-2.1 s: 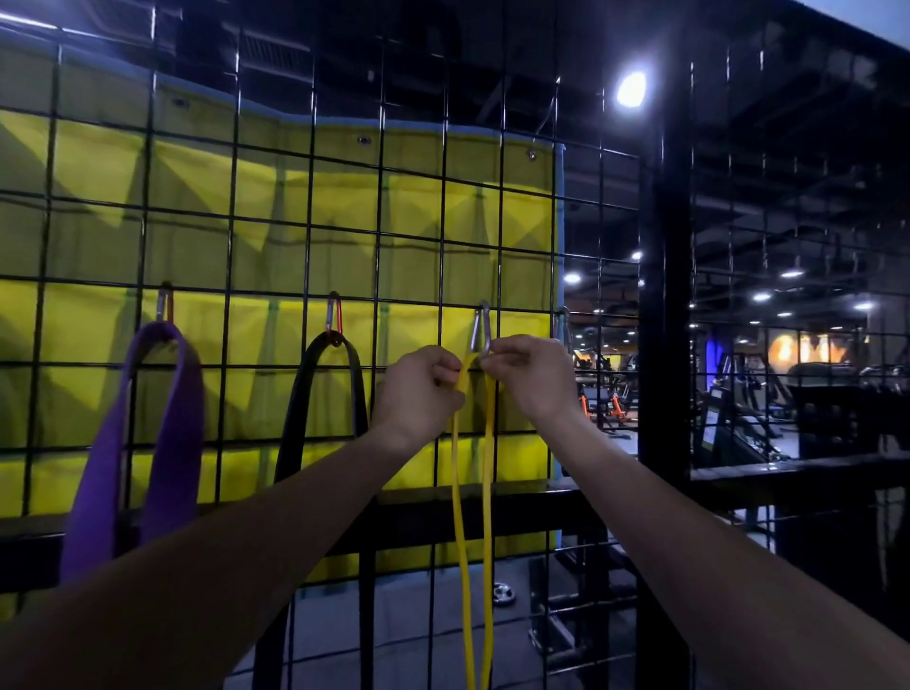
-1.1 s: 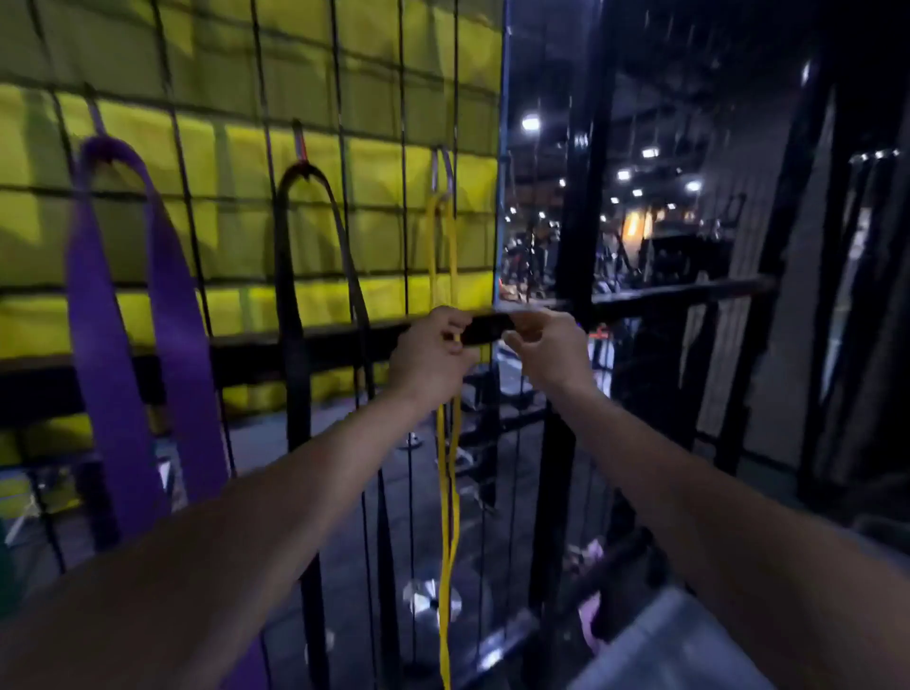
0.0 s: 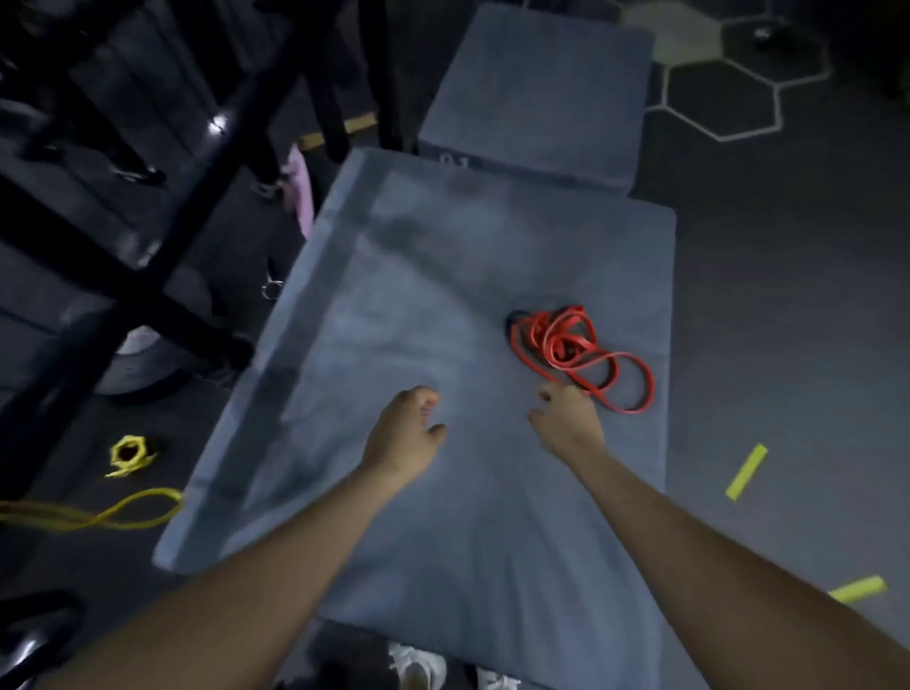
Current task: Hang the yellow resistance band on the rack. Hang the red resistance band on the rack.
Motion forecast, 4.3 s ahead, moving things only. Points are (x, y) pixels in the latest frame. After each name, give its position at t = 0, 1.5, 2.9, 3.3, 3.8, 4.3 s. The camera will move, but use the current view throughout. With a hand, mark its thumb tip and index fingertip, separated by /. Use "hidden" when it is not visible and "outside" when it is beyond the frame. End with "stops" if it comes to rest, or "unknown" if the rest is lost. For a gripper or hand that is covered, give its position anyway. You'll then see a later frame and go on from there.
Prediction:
red resistance band: (572, 350) (373, 454) hidden hidden hidden hidden
left hand: (440, 426)/(435, 400) (309, 319)/(312, 301) unknown
right hand: (536, 416)/(528, 416) (319, 302)/(323, 298) unknown

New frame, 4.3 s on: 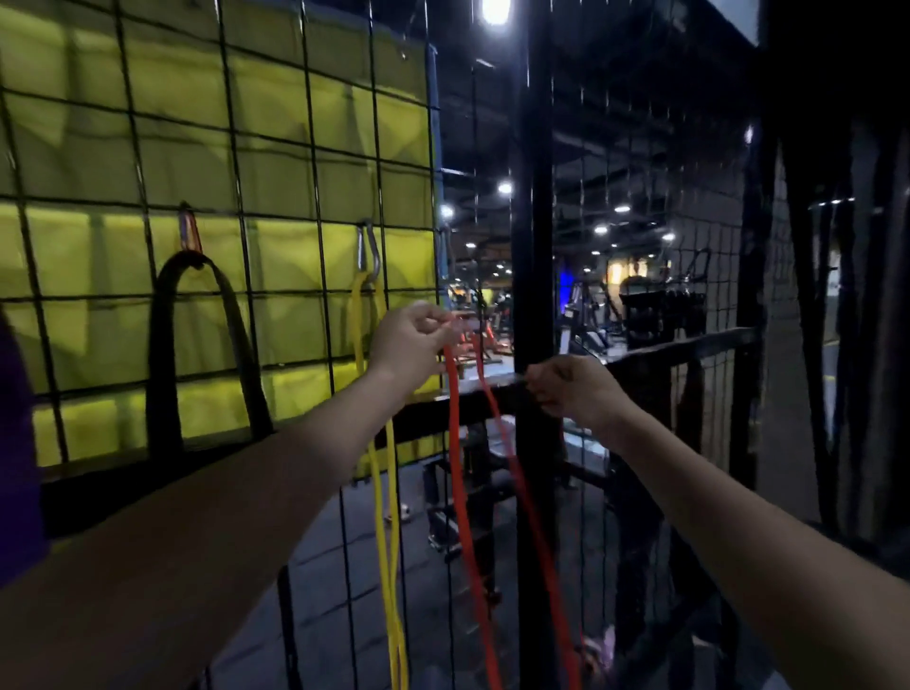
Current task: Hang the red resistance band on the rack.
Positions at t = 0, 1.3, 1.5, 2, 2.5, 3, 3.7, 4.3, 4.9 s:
red resistance band: (491, 505) (456, 357) (454, 356) (453, 351) (451, 344) (451, 349) (450, 370) (466, 395) (478, 458)
left hand: (463, 324)/(457, 324) (453, 242)/(448, 236) (448, 243)/(445, 240) (447, 239)/(447, 239) (449, 236)/(452, 235) (445, 243)/(446, 245) (441, 268)/(444, 271) (458, 300)/(452, 271) (459, 375)/(448, 339)
right hand: (528, 372)/(531, 386) (441, 240)/(445, 246) (437, 241)/(441, 246) (437, 242)/(437, 248) (439, 239)/(440, 256) (443, 241)/(444, 256) (438, 241)/(445, 263) (455, 272)/(448, 265) (480, 360)/(470, 341)

